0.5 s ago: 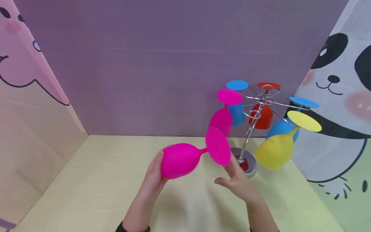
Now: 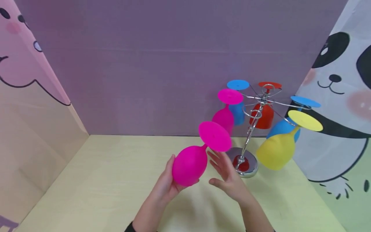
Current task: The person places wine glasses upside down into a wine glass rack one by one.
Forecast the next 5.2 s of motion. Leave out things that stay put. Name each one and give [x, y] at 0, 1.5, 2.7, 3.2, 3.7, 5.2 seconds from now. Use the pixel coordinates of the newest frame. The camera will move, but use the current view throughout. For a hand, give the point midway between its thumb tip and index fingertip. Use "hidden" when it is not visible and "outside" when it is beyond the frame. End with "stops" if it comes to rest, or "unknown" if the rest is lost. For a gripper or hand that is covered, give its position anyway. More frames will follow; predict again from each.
magenta plastic wine glass: [196, 159] [205, 166] [211, 164] [237, 149] [250, 137] [240, 136]
left hand: [183, 153] [195, 161] [193, 161] [165, 148] [144, 143] unknown
right hand: [211, 159] [206, 165] [213, 162] [239, 149] [253, 135] [241, 135]

